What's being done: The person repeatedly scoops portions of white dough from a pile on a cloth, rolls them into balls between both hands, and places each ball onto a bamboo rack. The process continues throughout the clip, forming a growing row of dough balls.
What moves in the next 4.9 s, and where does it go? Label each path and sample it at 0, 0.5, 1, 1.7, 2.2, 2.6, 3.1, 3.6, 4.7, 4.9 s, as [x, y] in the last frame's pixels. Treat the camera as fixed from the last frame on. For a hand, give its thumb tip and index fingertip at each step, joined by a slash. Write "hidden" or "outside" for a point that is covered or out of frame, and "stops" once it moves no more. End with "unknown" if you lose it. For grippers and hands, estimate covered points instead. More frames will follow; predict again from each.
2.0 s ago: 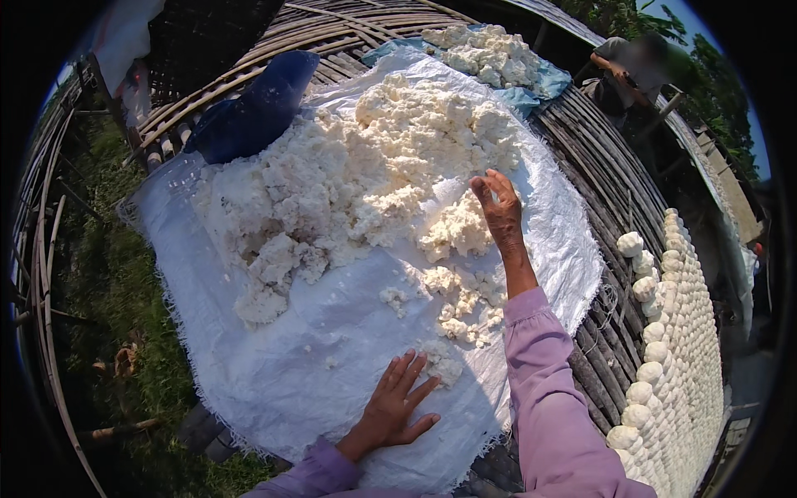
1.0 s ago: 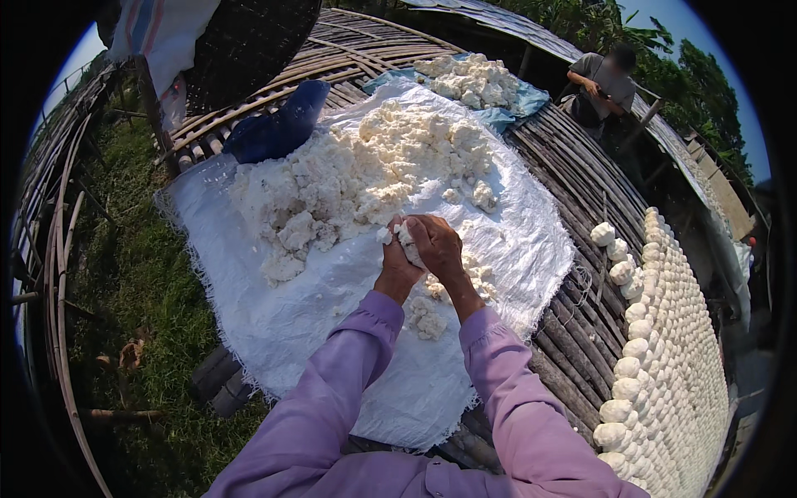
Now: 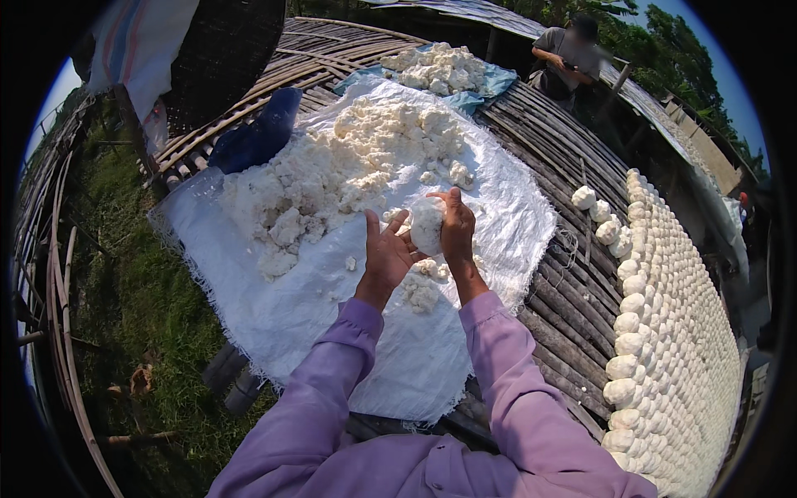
white dough ball: [426, 225] [451, 232] [459, 239] [452, 242] [470, 237] [486, 242] [508, 223] [534, 214] [594, 223] [595, 222]
left hand: [375, 209]/[417, 211] [398, 214]/[444, 219] [417, 220]/[463, 224] [415, 229]/[454, 226] [427, 230]/[460, 230] [445, 222]/[480, 230] [477, 203]/[512, 216] [499, 193]/[526, 215] [446, 236]/[428, 224] [423, 269]/[407, 248]
right hand: [446, 197]/[425, 198] [464, 199]/[446, 214] [477, 211]/[462, 213] [466, 233]/[460, 220] [501, 229]/[489, 215] [508, 214]/[483, 222] [525, 197]/[510, 208] [548, 195]/[533, 189] [592, 208]/[607, 209] [577, 179]/[581, 181]

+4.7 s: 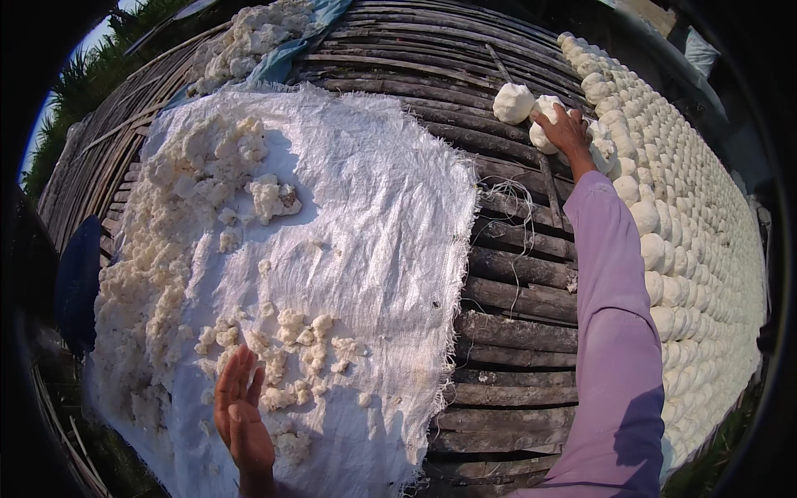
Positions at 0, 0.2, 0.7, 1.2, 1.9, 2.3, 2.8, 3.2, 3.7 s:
white dough ball: hidden hidden hidden [213, 189] [247, 238] [234, 256] [214, 310] [207, 367] [207, 391]
left hand: [234, 407]/[232, 355] [255, 435]/[234, 396] [307, 466]/[275, 429] [304, 476]/[278, 434] [303, 470]/[278, 430] [306, 464]/[279, 426] [181, 403]/[202, 361] [187, 346]/[216, 314] [190, 371]/[235, 337]
right hand: [532, 114]/[556, 104] [484, 84]/[494, 80] [175, 179]/[203, 132] [179, 199]/[195, 173] [210, 248]/[235, 201] [211, 260]/[228, 231] [190, 328]/[211, 295] [153, 366]/[162, 338] [180, 379]/[188, 344]

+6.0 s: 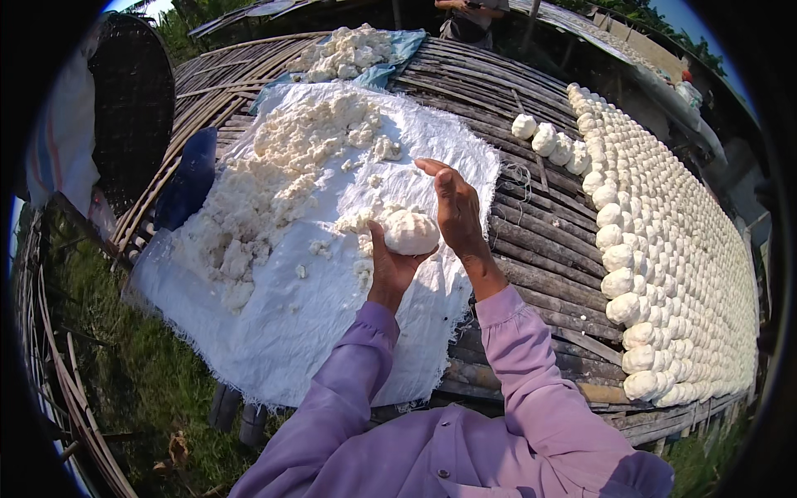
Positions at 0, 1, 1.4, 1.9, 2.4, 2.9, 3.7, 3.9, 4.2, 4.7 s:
white dough ball: [410, 232] [416, 203] [435, 171] [496, 124] [506, 117] stops
white dough ball: hidden hidden hidden hidden hidden hidden [367, 142] [385, 152] [378, 155] [369, 213]
left hand: [365, 220]/[404, 210] [368, 186]/[409, 185] [405, 163]/[430, 167] [399, 254]/[382, 229] [379, 330]/[362, 289] [392, 310]/[374, 284] [397, 299]/[383, 271] [398, 299]/[384, 272] [396, 298]/[384, 271] [394, 292]/[379, 266]
right hand: [427, 187]/[412, 185] [436, 155]/[421, 157] [447, 153]/[442, 150] [500, 112]/[500, 113] [501, 109]/[510, 102] [455, 102]/[458, 101] [359, 148]/[366, 136] [379, 155]/[384, 141] [369, 161]/[378, 146] [358, 206]/[362, 196]

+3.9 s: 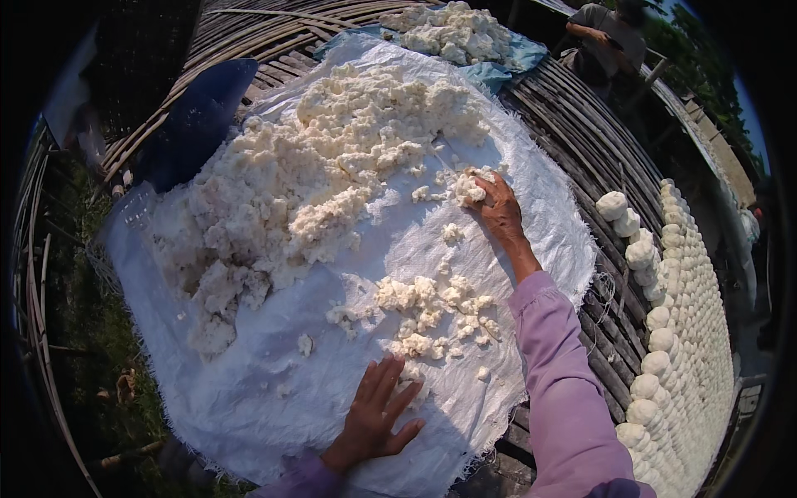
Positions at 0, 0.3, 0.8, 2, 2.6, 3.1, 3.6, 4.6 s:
white dough ball: [473, 188] [462, 186] [425, 293] [433, 333] [413, 375] [413, 375] [443, 406] [552, 394]
left hand: [423, 421]/[420, 383] [421, 418]/[420, 382] [420, 408]/[416, 373] [280, 288]/[338, 268] [355, 241]/[416, 238] [355, 270]/[414, 262] [380, 295]/[441, 283] [465, 285]/[502, 274]
right hand: [466, 191]/[477, 172] [447, 189]/[464, 171] [418, 270]/[425, 247] [414, 289]/[431, 272] [472, 242]/[469, 209] [467, 304]/[456, 260] [510, 319]/[497, 281] [576, 315]/[551, 282]

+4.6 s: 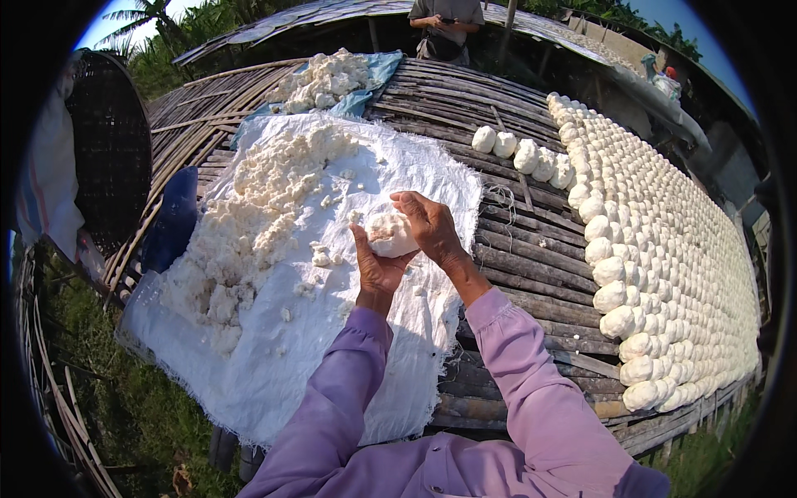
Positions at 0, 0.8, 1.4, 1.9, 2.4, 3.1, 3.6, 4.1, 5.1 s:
white dough ball: [391, 234] [410, 222] [442, 192] [470, 176] [504, 149] stops
white dough ball: hidden hidden hidden hidden hidden hidden hidden [255, 284] [281, 264]
left hand: [350, 226]/[386, 217] [372, 208]/[412, 207] [396, 190]/[431, 194] [413, 185]/[427, 191] [352, 282]/[335, 267] [353, 336]/[331, 310] [355, 325]/[332, 302] [280, 322]/[267, 310] [254, 276]/[275, 259]
right hand: [404, 199]/[397, 197] [417, 196]/[413, 201] [443, 169]/[435, 180] [475, 165]/[475, 162] [497, 149]/[510, 136] [373, 171]/[371, 176] [211, 270]/[216, 236] [252, 293]/[251, 270] [272, 277]/[280, 254]

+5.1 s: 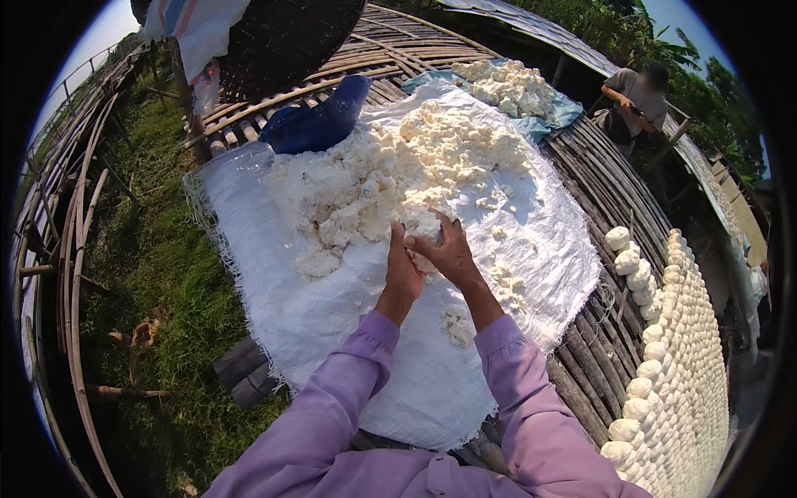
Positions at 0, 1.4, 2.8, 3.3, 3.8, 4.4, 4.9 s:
white dough ball: [422, 232] [450, 262] [467, 269] [483, 276] [514, 293] [541, 311] [570, 292]
left hand: [392, 225]/[413, 222] [431, 233]/[469, 245] [432, 242]/[469, 247] [452, 260]/[489, 258] [473, 275]/[510, 276] [517, 282]/[543, 286] [549, 270]/[570, 271]
right hand: [412, 239]/[424, 222] [481, 239]/[483, 231] [495, 263]/[489, 248] [511, 278]/[505, 259] [546, 307]/[546, 280] [588, 314]/[576, 284] [613, 300]/[595, 274]

